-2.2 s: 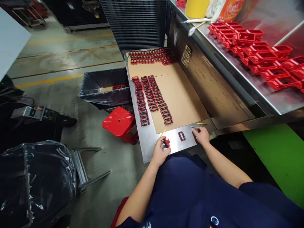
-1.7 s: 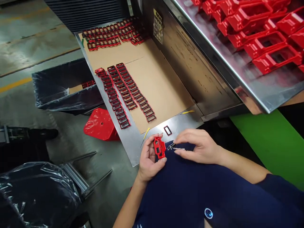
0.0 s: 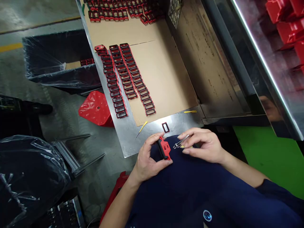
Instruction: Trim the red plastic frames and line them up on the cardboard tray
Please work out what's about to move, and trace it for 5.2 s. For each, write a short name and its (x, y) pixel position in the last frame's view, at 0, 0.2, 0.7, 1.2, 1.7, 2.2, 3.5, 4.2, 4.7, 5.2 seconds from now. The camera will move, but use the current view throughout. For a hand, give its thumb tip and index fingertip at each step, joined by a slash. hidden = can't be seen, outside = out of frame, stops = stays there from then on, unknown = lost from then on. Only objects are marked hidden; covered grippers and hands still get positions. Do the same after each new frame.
red and black plastic frame: (164, 149) (167, 148) (164, 148) (164, 148) (165, 147) (164, 147) (164, 149) (142, 151) (123, 125) (124, 119)
metal nail clipper: (180, 144) (178, 150) (176, 151) (177, 151) (177, 151) (176, 148) (175, 151) (174, 142) (178, 147) (181, 146)
left hand: (172, 161)/(160, 136) (174, 159)/(164, 135) (176, 160)/(163, 135) (176, 161)/(163, 136) (177, 160)/(164, 135) (175, 158)/(163, 133) (176, 160)/(163, 134) (150, 165)/(141, 139) (130, 123)/(120, 124) (134, 104)/(130, 99)
right hand: (183, 151)/(184, 148) (179, 160)/(177, 142) (178, 159)/(177, 146) (178, 160)/(178, 147) (178, 160)/(178, 147) (176, 158)/(178, 154) (175, 160)/(177, 157) (177, 143)/(176, 140) (178, 147)/(179, 147) (182, 149)/(183, 150)

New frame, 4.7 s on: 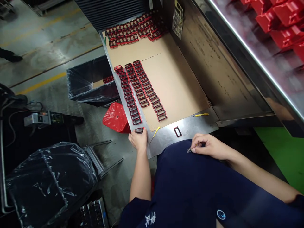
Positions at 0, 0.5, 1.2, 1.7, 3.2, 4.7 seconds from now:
red and black plastic frame: (145, 104) (145, 104) (153, 126) (178, 147) (179, 148) (181, 149)
left hand: (144, 128)/(136, 129) (147, 111)/(144, 107) (155, 124)/(152, 121) (182, 158)/(176, 136) (182, 156)/(176, 139) (187, 158)/(179, 140)
right hand: (191, 150)/(192, 150) (195, 152)/(197, 153) (190, 147)/(190, 149) (190, 151)/(189, 151) (194, 152)/(193, 149) (193, 159)/(191, 157)

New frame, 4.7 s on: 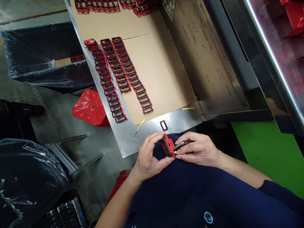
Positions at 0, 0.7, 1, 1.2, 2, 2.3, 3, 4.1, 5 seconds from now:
red and black plastic frame: (168, 146) (169, 145) (168, 146) (167, 146) (140, 145) (123, 128) (122, 123) stops
red and black plastic frame: (164, 125) (164, 125) (164, 125) (164, 125) (164, 125) (164, 125) (166, 125) (164, 147) (163, 147)
metal nail clipper: (180, 147) (179, 148) (177, 150) (175, 150) (182, 146) (179, 139) (184, 140) (175, 149) (173, 149)
left hand: (173, 154)/(165, 136) (173, 155)/(165, 137) (173, 157)/(164, 137) (170, 155)/(161, 137) (143, 157)/(133, 132) (129, 126)/(118, 127) (167, 131)/(167, 121) (168, 153)/(162, 133) (171, 157)/(163, 133)
right hand: (179, 156)/(178, 154) (177, 156)/(175, 155) (176, 156)/(175, 156) (175, 154)/(175, 154) (186, 149)/(187, 151) (182, 143)/(184, 143) (184, 142)/(185, 143) (177, 155)/(179, 154) (174, 156)/(175, 155)

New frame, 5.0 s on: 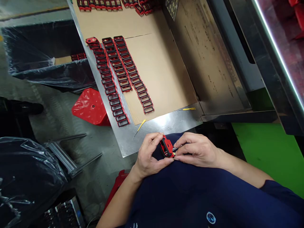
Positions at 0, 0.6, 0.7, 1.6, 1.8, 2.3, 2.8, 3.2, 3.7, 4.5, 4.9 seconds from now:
red and black plastic frame: (167, 147) (169, 147) (169, 147) (151, 146) (133, 136) (123, 129) stops
metal nail clipper: (176, 149) (174, 152) (174, 153) (172, 145) (184, 136) (177, 133) (177, 123) (177, 120) stops
left hand: (173, 157)/(165, 133) (172, 163)/(165, 135) (172, 163)/(164, 135) (157, 161)/(146, 139) (138, 137)/(128, 131) (130, 126)/(117, 128) (129, 116)/(120, 111) (136, 109)/(131, 103) (130, 94)/(129, 88) (128, 77)/(123, 70) (116, 50)/(114, 45)
right hand: (176, 156)/(177, 155) (176, 158)/(176, 159) (176, 157)/(176, 159) (176, 146)/(175, 146) (186, 137)/(187, 139) (178, 134)/(180, 135) (178, 124)/(179, 126) (178, 123)/(179, 125) (178, 121)/(178, 122) (175, 120)/(176, 119) (152, 120)/(148, 108)

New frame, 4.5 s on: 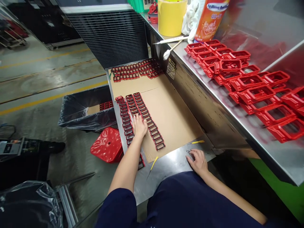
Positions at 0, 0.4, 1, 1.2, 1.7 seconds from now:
left hand: (144, 120)/(140, 115) (136, 103)/(135, 99) (140, 97)/(139, 96) (141, 97)/(139, 96) (144, 96)/(141, 94)
right hand: (188, 155)/(189, 153) (165, 155)/(161, 144) (161, 148)/(157, 142) stops

